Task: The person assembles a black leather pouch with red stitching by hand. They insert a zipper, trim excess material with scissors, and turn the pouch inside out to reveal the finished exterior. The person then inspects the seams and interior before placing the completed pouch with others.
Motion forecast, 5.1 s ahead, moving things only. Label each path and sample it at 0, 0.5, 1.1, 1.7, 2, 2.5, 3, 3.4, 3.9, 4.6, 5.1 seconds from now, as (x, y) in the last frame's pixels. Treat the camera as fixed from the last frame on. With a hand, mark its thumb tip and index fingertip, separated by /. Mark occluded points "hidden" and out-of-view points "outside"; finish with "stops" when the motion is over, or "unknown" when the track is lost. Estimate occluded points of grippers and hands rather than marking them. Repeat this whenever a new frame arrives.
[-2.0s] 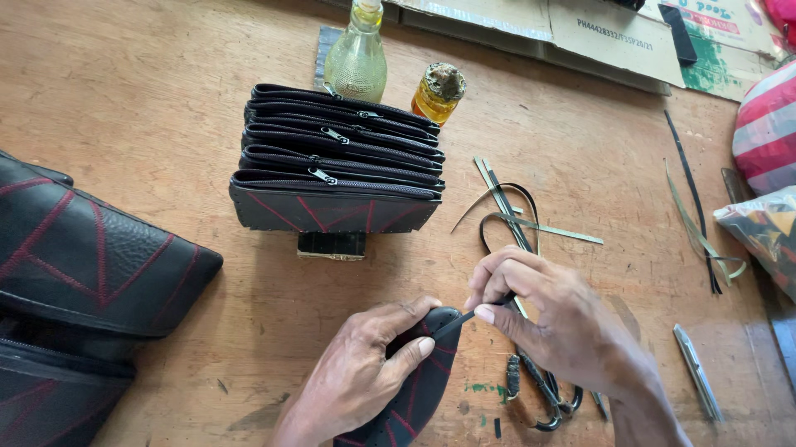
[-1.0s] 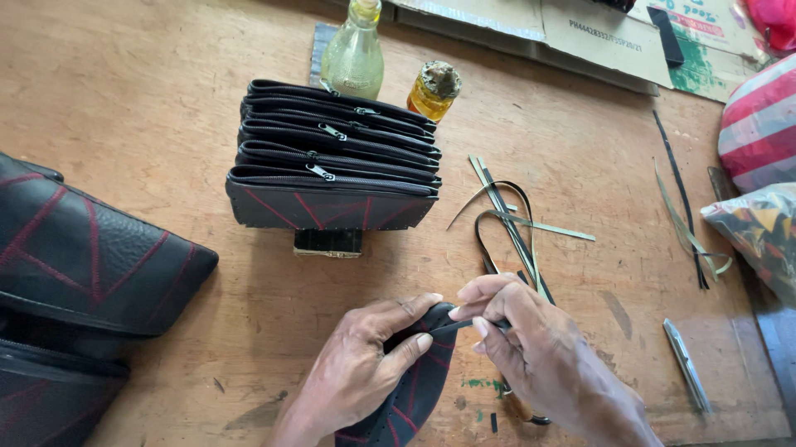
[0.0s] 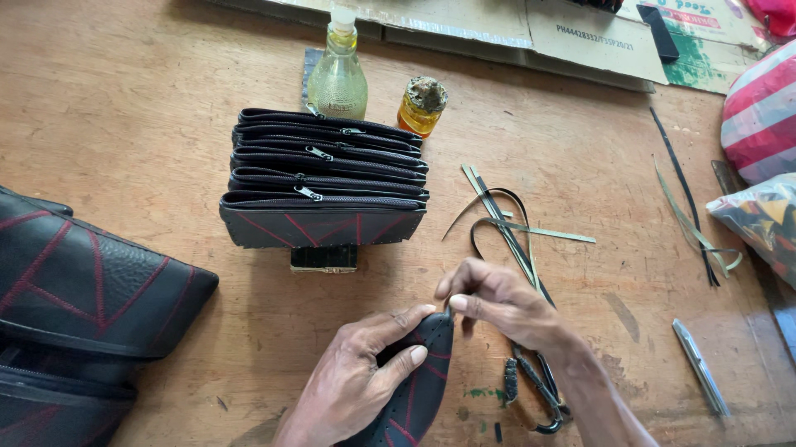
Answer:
black leather pouch with red stitching: (414, 382) (400, 402) (394, 427) (379, 432) (367, 443) outside outside outside outside outside outside
thin black leather trim strip: (444, 318) (446, 347) outside outside outside outside outside outside outside outside outside
left hand: (424, 356)/(431, 306) (351, 424)/(373, 347) outside/(451, 430) outside/(427, 428) outside/(410, 409) outside/(384, 430) outside/(358, 414) outside/(343, 422) outside/(332, 424) outside/(306, 445) outside/(297, 441)
right hand: (454, 303)/(452, 302) (477, 331)/(467, 328) outside outside outside outside outside outside outside/(398, 444) (409, 423)/(417, 384) (396, 412)/(394, 371)

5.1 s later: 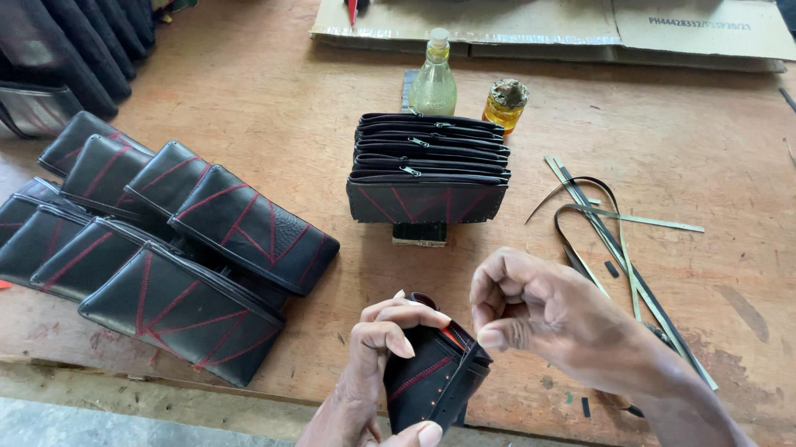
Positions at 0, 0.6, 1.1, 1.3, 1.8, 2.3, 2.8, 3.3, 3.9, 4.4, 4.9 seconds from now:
thin black leather trim strip: (456, 380) (460, 385) (467, 367) (461, 369) (455, 380) (444, 381) (440, 384) (446, 382) (463, 390) (452, 382) (455, 385)
left hand: (440, 418)/(407, 351) (446, 410)/(408, 348) (444, 411)/(412, 344) (438, 409)/(406, 341) (442, 422)/(401, 350) (382, 438)/(385, 354) (392, 416)/(370, 360) outside/(382, 348) (441, 438)/(393, 346) (435, 428)/(389, 345) (419, 440)/(389, 350)
right hand: (484, 343)/(481, 317) (488, 377)/(494, 359) (550, 283)/(531, 262) (482, 345)/(468, 330) (488, 333)/(473, 336) (472, 327)/(461, 337) (461, 325)/(451, 336) (475, 322)/(459, 336) (510, 348)/(512, 366) (489, 318)/(478, 334) (493, 327)/(483, 344)

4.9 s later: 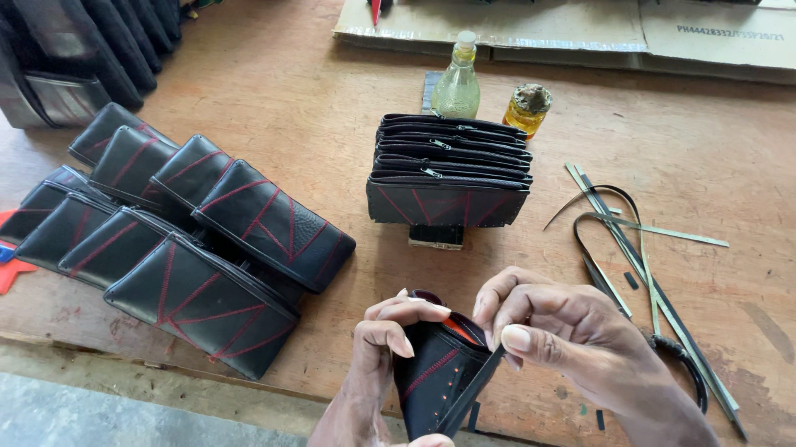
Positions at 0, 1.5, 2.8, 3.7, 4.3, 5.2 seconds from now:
black leather pouch with red stitching: (440, 372) (437, 379) (440, 377) (431, 375) (401, 309) (415, 308)
thin black leather trim strip: (471, 390) (453, 385) (460, 381) (446, 367) (403, 348) (431, 321)
left hand: (434, 443)/(405, 352) (400, 361)/(381, 357) (423, 433)/(422, 354) (459, 397)/(408, 361) (357, 329)/(339, 271) (391, 347)/(388, 317)
right hand: (512, 334)/(501, 350) (466, 329)/(467, 347) (494, 319)/(484, 335) (455, 355)/(442, 363) (485, 369)/(481, 365) (631, 295)/(629, 283)

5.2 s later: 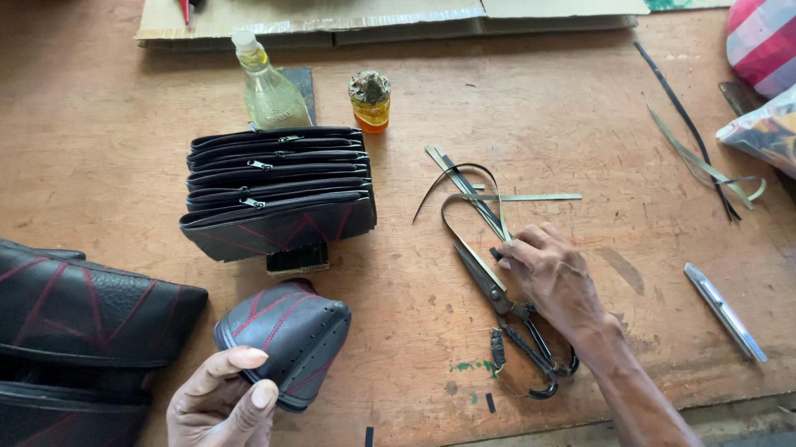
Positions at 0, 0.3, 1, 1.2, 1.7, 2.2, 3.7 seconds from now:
black leather pouch with red stitching: (286, 341) (286, 340) (295, 341) (296, 338) (298, 343) (321, 340) (391, 322)
thin black leather trim strip: (307, 350) (308, 349) (320, 364) (321, 359) (326, 370) hidden (418, 337)
left hand: (263, 395)/(255, 362) (264, 390)/(258, 354) (271, 396)/(262, 360) (271, 396)/(262, 358) (280, 399)/(271, 363) (323, 392)/(322, 350) (366, 358)/(369, 307)
right hand: (504, 264)/(501, 253) (505, 243)/(503, 241) (505, 165)/(498, 170) (485, 179)/(483, 178) (496, 165)/(482, 163) (488, 173)/(481, 164) outside

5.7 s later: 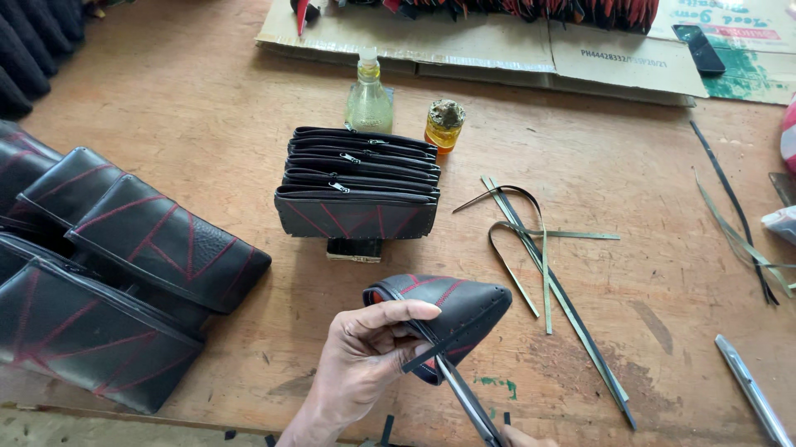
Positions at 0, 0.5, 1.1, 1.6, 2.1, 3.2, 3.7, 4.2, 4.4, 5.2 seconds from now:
black leather pouch with red stitching: (445, 317) (445, 317) (435, 315) (451, 366) (447, 348) (547, 344) (572, 360) (539, 403) (557, 382) (532, 342)
thin black leather trim strip: (450, 338) (474, 331) (464, 315) hidden hidden hidden hidden hidden hidden hidden
large black-handled scissors: hidden hidden (572, 386) (418, 309) stops
left hand: (428, 349)/(434, 310) (428, 361)/(439, 317) (409, 354)/(422, 305) (437, 400)/(452, 361) (383, 394)/(390, 365) (384, 374)/(379, 366) (377, 365)/(372, 353) (382, 368)/(378, 355) stops

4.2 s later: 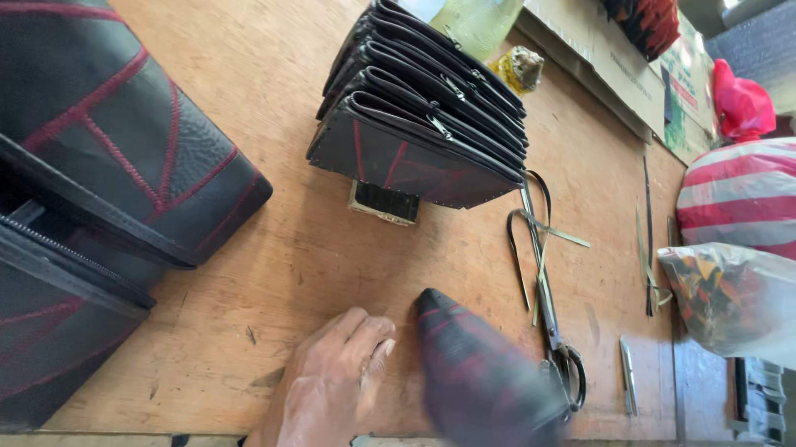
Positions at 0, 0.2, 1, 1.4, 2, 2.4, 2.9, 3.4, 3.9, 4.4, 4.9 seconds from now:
black leather pouch with red stitching: (485, 376) (507, 361) (495, 324) (491, 318) (499, 324) (519, 333) (496, 326) (567, 343) (556, 333) (558, 339) (575, 319)
left hand: (386, 348)/(385, 333) (385, 348)/(387, 331) (387, 350)/(388, 329) (389, 350)/(388, 332) (393, 356)/(394, 336) (396, 370)/(397, 342) (393, 361)/(395, 338) (391, 356)/(392, 333) (389, 355)/(390, 333) (392, 359)/(394, 336) (391, 362)/(393, 335)
right hand: (465, 363)/(473, 333) (460, 368)/(468, 336) (503, 369)/(489, 356) (465, 350)/(444, 334) (496, 322)/(487, 304) (529, 348)/(519, 329) (509, 304)/(498, 299) (506, 352)/(517, 320) (500, 342)/(515, 314) (504, 332)/(518, 302) (515, 326)/(533, 299)

